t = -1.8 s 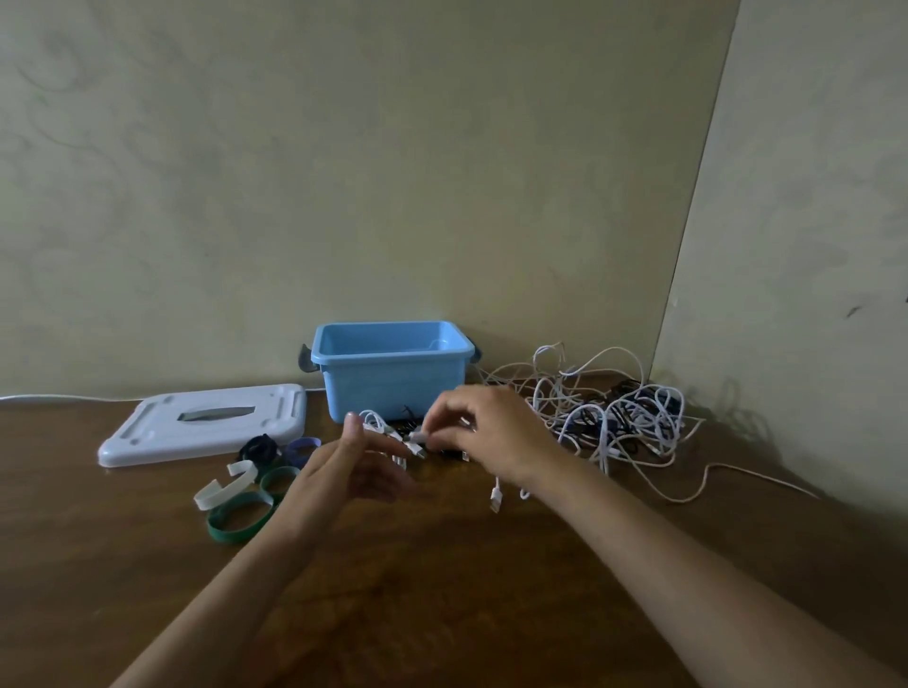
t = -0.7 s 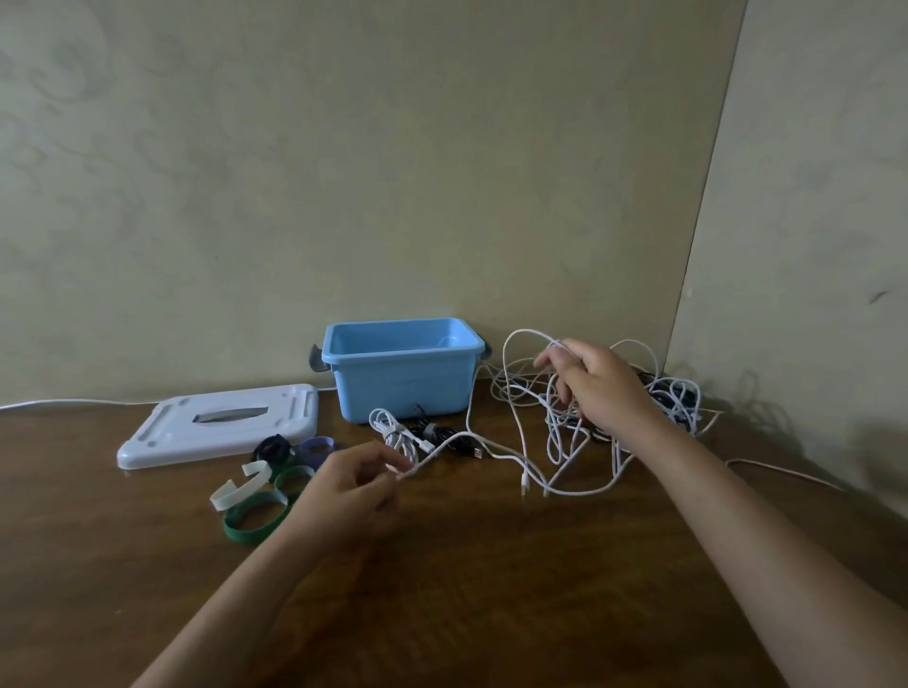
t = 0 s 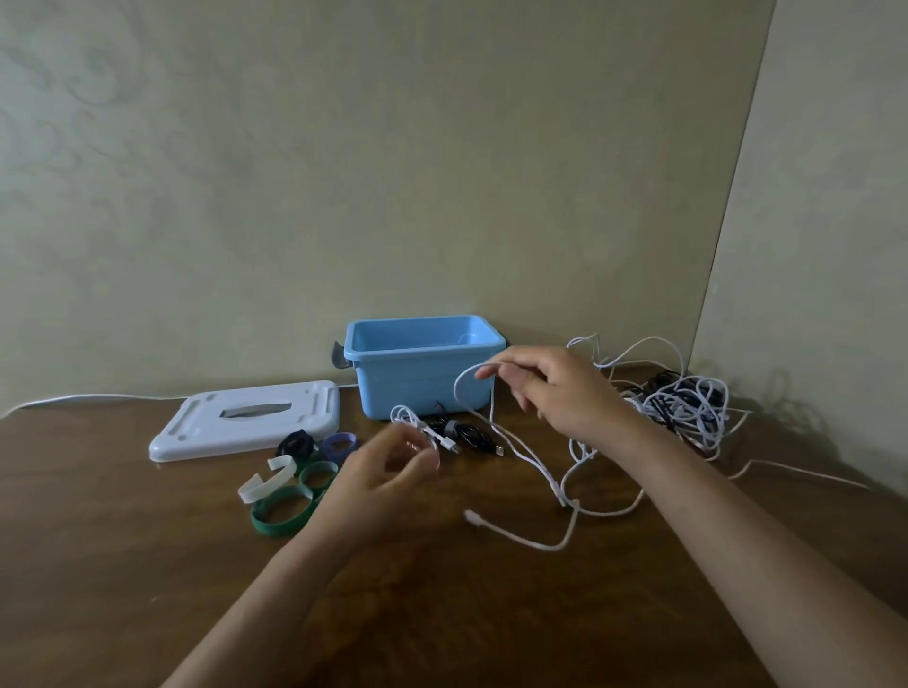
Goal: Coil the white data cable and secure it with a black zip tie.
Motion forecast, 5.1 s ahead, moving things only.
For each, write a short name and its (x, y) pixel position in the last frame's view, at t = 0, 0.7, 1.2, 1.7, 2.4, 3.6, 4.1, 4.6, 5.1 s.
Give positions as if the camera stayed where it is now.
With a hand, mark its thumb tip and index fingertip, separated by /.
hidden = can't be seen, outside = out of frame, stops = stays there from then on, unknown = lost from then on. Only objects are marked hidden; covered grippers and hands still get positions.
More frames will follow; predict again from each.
white data cable: (490, 369) (391, 359) (367, 452) (377, 532) (371, 477) (394, 435) (362, 453) (362, 468) (409, 442)
left hand: (439, 452)/(437, 448) (339, 385)/(356, 386) (348, 411)/(336, 431) (367, 399)/(391, 385) (371, 412)/(391, 430) (422, 417)/(427, 472) (346, 395)/(387, 453) (356, 386)/(392, 436) (423, 429)/(413, 482)
right hand: (500, 360)/(476, 373) (415, 413)/(412, 436) (391, 474)/(392, 437) (365, 496)/(368, 528) (387, 497)/(400, 499) (407, 445)/(398, 456) (399, 490)/(404, 518) (424, 493)/(436, 504) (457, 429)/(462, 444)

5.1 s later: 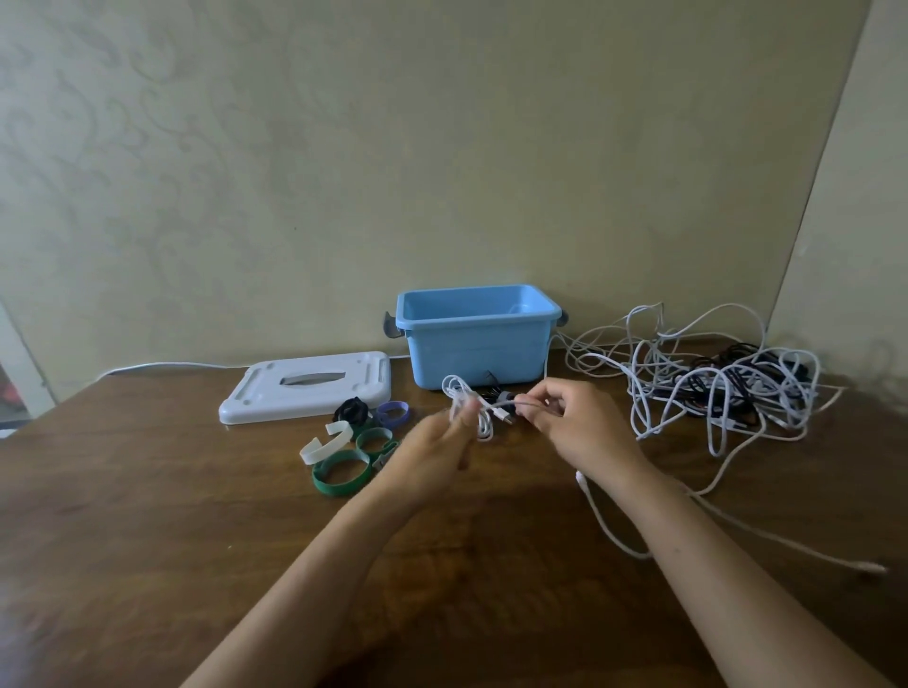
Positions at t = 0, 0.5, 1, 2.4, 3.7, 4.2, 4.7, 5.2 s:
white data cable: (465, 409) (456, 411) (422, 422) (447, 404) (424, 403) (480, 414) (505, 406) (301, 383)
left hand: (481, 395)/(470, 449) (491, 391)/(481, 440) (408, 376)/(436, 411) (453, 382)/(463, 442) (440, 367)/(448, 430) (500, 436)/(505, 442) (508, 428)/(507, 460) (310, 387)/(315, 413)
right hand: (514, 398)/(519, 413) (470, 424)/(462, 458) (441, 481)/(448, 503) (486, 398)/(477, 439) (450, 449)/(455, 450) (463, 409)/(503, 443) (493, 393)/(505, 444) (436, 405)/(436, 411)

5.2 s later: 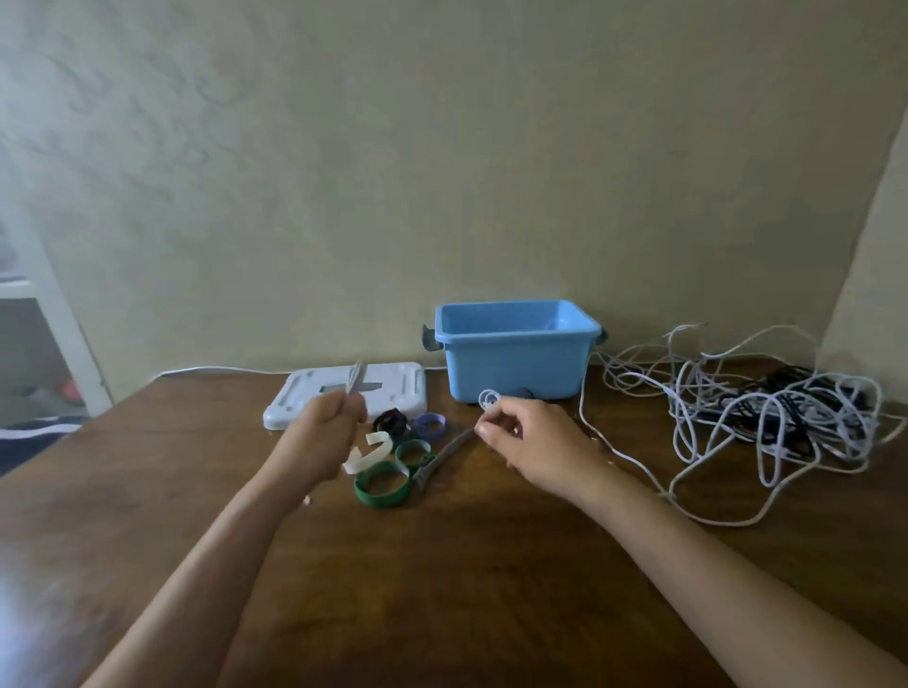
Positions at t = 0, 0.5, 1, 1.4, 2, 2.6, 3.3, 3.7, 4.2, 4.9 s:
white data cable: (348, 394) (307, 413) (320, 409) (323, 418) (311, 415) (317, 413) (497, 406) (493, 411) (496, 419) (483, 418)
black cable tie: (389, 424) (389, 424) (379, 414) (366, 418) (338, 422) (344, 416) (528, 419) (530, 428) (539, 471) (527, 443)
black cable tie: (396, 417) (396, 417) (389, 398) (378, 405) (391, 414) (376, 424) stops
left hand: (355, 399)/(359, 425) (315, 417)/(330, 433) (332, 411)/(341, 425) (359, 419)/(357, 429) (330, 426)/(331, 434) (340, 410)/(343, 428) (535, 420)/(516, 441) (524, 410)/(510, 437) (540, 450)/(516, 446) (496, 414)/(515, 429)
right hand: (477, 422)/(476, 427) (397, 414)/(400, 413) (402, 388)/(391, 388) (387, 395)/(378, 395) (400, 405)/(395, 398) (392, 405)/(372, 391) (542, 409)/(541, 414) (538, 435)/(526, 418) (519, 447)/(514, 449) (526, 436)/(517, 427)

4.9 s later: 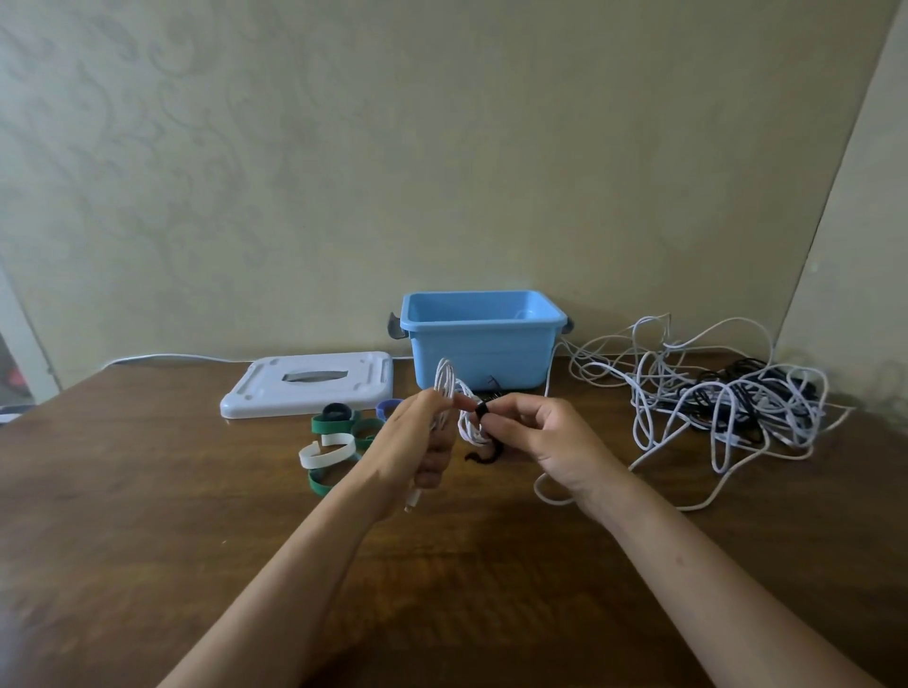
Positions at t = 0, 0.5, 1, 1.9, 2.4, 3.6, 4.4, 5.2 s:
white data cable: (441, 404) (469, 415) (476, 408) (503, 443) (499, 464) (476, 435) (485, 434) (483, 438)
black cable tie: (485, 430) (483, 426) (492, 440) (491, 450) (496, 438) (467, 420) stops
left hand: (454, 401)/(473, 416) (488, 428)/(479, 450) (471, 395)/(483, 438) (491, 423)/(490, 426) (497, 457)/(487, 442) (469, 411)/(473, 442) (479, 427)/(474, 445) (471, 420)/(472, 431)
right hand: (483, 422)/(475, 414) (475, 420)/(479, 410) (466, 429)/(494, 410) (510, 423)/(494, 418) (492, 427)/(496, 403) (467, 447)/(472, 424) (480, 444)/(487, 434) (475, 446)/(476, 423)

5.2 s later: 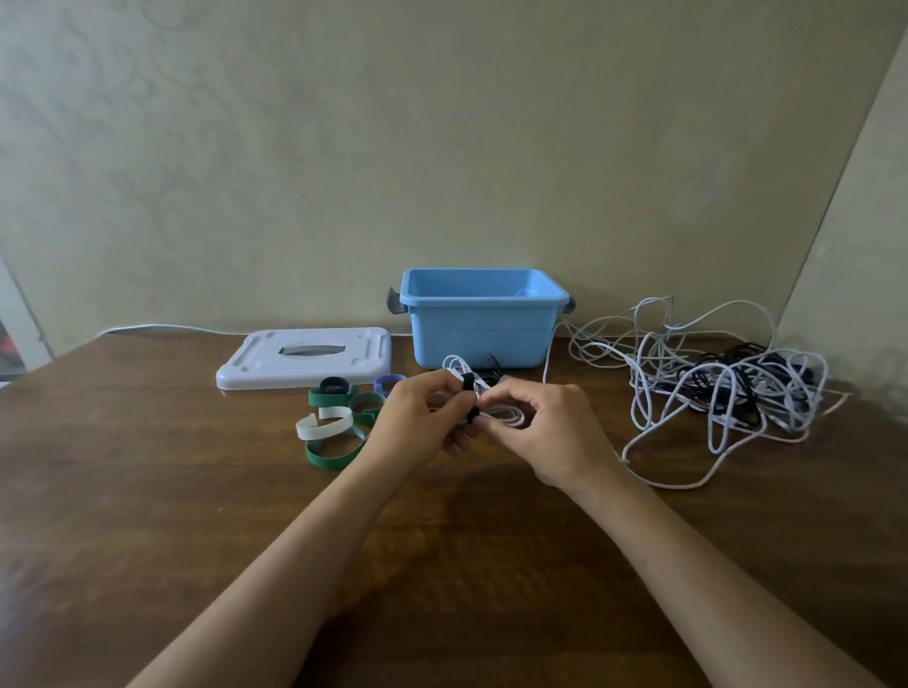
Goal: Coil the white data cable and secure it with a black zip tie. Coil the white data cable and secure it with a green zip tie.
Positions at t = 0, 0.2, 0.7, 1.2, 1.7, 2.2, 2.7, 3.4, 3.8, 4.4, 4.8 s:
white data cable: (482, 413) (497, 409) (511, 402) (517, 403) (512, 421) (516, 397) (545, 363) (504, 365) (527, 372) stops
white data cable: (627, 465) (627, 465) (627, 465) (627, 465) (627, 465) (627, 465) (627, 465) (627, 465) (627, 465) (594, 426) (483, 346)
black cable tie: (470, 400) (472, 400) (481, 407) (493, 408) (496, 423) (488, 406) (528, 364) (520, 380) stops
left hand: (471, 395)/(472, 405) (473, 396)/(473, 405) (477, 399)/(475, 404) (489, 407)/(483, 415) (503, 430)/(494, 421) (487, 393)/(484, 408) (442, 377)/(457, 380) (417, 399)/(437, 392) (425, 400)/(442, 396) (497, 425)/(508, 383) (487, 363)/(493, 345)
right hand: (474, 420)/(476, 398) (476, 417)/(477, 398) (481, 399)/(485, 405) (491, 400)/(495, 414) (492, 409)/(499, 420) (478, 383)/(469, 404) (517, 359)/(518, 354) (508, 373)/(533, 387) (512, 358)/(512, 364) (591, 433)/(591, 445) (492, 358)/(487, 366)

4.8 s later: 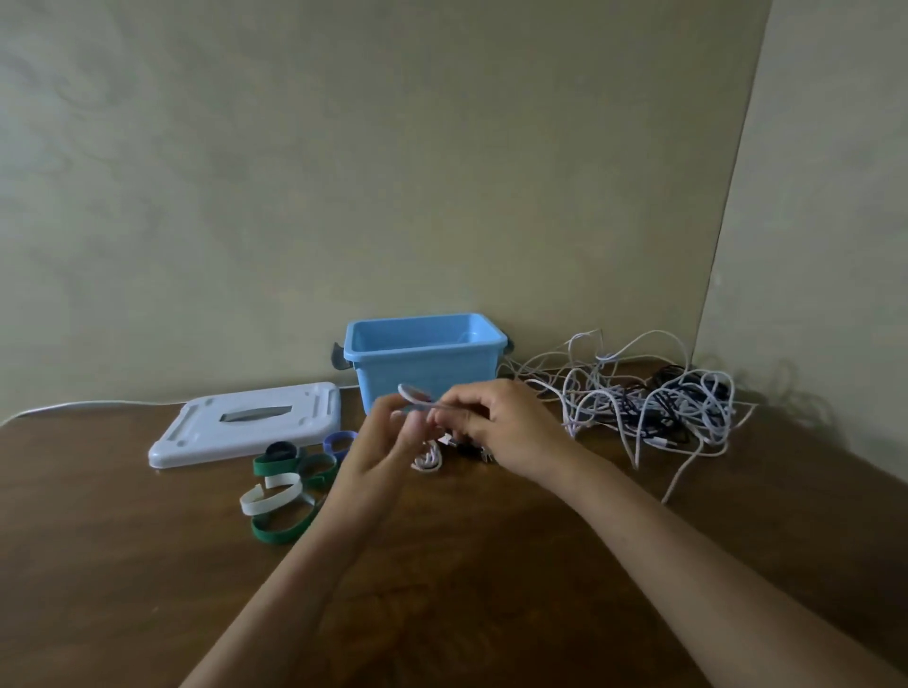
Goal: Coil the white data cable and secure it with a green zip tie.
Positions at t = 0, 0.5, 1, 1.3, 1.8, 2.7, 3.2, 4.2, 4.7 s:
white data cable: (423, 403) (397, 426) (377, 461) (420, 463) (454, 451) (404, 426) (362, 415) (425, 443) (425, 425)
left hand: (427, 421)/(433, 399) (417, 417)/(424, 421) (334, 385)/(364, 409) (357, 386)/(377, 410) (447, 452)/(444, 502) (412, 414)/(432, 456) (352, 391)/(389, 423) (417, 425)/(410, 484) (414, 420)/(423, 471)
right hand: (433, 413)/(430, 420) (404, 435)/(399, 445) (458, 444)/(467, 472) (499, 386)/(506, 423) (496, 403)/(495, 390) (408, 449)/(407, 469) (395, 494)/(391, 508) (450, 448)/(477, 450) (432, 422)/(428, 461)

